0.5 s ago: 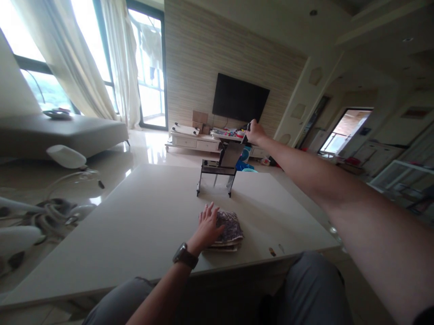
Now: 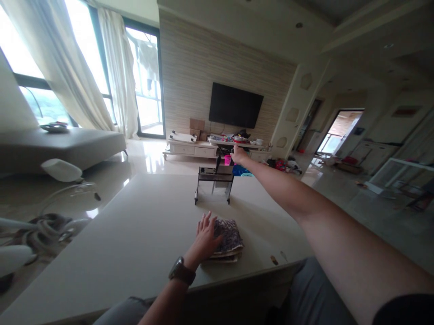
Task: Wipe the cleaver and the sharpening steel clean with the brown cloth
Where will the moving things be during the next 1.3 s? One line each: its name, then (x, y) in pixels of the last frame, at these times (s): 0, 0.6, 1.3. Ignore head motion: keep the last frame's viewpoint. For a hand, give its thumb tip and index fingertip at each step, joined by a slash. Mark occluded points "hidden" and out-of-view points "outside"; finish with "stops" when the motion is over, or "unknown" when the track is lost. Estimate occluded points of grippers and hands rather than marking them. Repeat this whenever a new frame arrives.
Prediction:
cleaver with black handle: (223, 175) (222, 183) (224, 184)
left hand: (218, 237)/(217, 218) (218, 237)/(217, 219) (208, 231)/(204, 218)
right hand: (230, 154)/(233, 149) (228, 164)/(229, 161) (256, 186)/(254, 178)

